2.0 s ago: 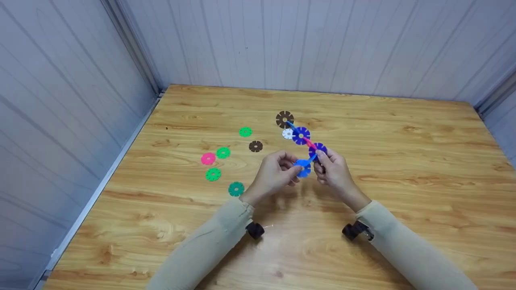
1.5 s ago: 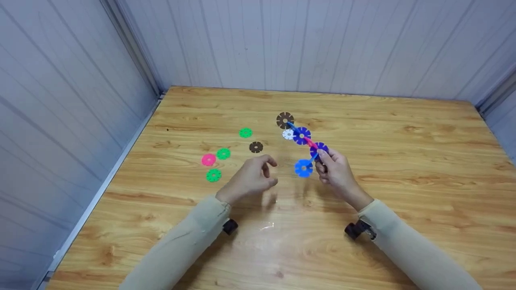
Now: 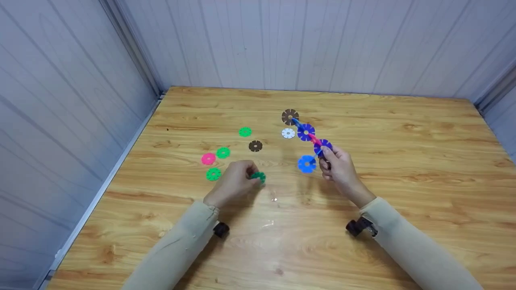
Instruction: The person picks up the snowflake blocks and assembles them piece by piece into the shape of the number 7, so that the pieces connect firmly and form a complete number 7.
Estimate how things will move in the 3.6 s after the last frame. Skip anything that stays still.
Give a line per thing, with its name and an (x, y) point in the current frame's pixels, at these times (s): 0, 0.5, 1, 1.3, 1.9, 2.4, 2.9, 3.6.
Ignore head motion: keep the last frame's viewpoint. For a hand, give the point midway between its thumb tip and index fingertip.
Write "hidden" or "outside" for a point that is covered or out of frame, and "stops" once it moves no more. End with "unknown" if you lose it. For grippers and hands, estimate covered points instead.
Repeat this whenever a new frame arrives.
multicolored snowflake block chain: (314, 140) (316, 137) (316, 136) (317, 136) (320, 133) (322, 132) (320, 127) (329, 124)
light blue snowflake block: (306, 164) (306, 161) (305, 158) (306, 157) (309, 155) (310, 154) (311, 149) (318, 148)
dark green snowflake block: (258, 176) (287, 169) (293, 164) (296, 162) (301, 162) (302, 158) (303, 154) (309, 156)
left hand: (258, 178) (283, 170) (287, 166) (289, 166) (296, 166) (297, 163) (298, 159) (291, 161)

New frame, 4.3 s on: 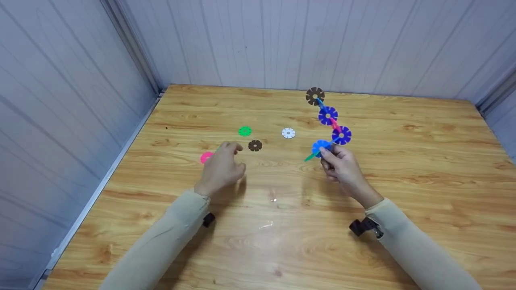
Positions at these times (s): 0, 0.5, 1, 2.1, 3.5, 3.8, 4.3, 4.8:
bright green snowflake block: (213, 172) (213, 172) (221, 172) (272, 161) (292, 162) (294, 161) (296, 161) (297, 157)
left hand: (240, 156) (212, 170) (219, 175) (268, 157) (287, 159) (289, 158) (290, 158) (284, 159)
right hand: (320, 152) (319, 151) (319, 152) (316, 151) (313, 156) (312, 156) (311, 156) (312, 151)

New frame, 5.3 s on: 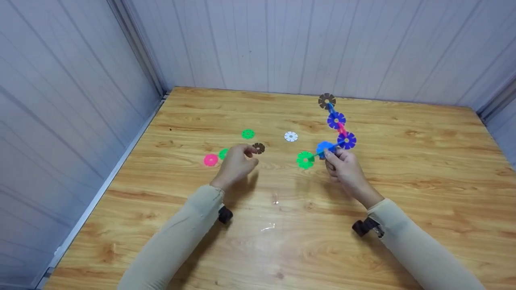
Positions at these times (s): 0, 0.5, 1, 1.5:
pink snowflake block: (210, 160) (212, 158) (214, 156) (236, 164)
left hand: (253, 155) (213, 153) (209, 160) (234, 161)

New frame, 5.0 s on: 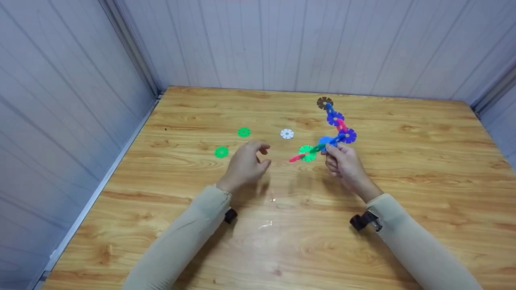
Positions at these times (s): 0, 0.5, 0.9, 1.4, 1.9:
bright green snowflake block: (221, 152) (221, 151) (221, 150) (224, 150) (249, 153)
left hand: (267, 152) (231, 145) (217, 149) (222, 150) (246, 149)

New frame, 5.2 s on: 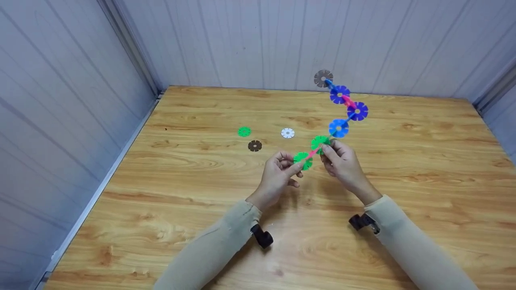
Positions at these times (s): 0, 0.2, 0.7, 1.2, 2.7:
brown snowflake block: (255, 146) (255, 146) (252, 144) (249, 142) (285, 160)

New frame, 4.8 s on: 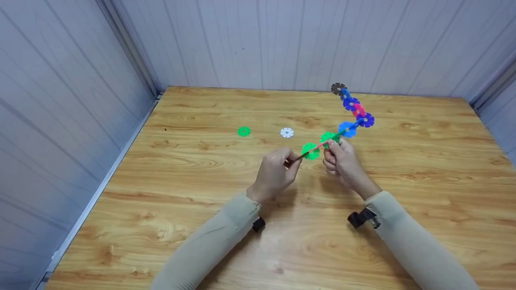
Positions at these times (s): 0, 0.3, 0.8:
left hand: (297, 160) (296, 158) (260, 141)

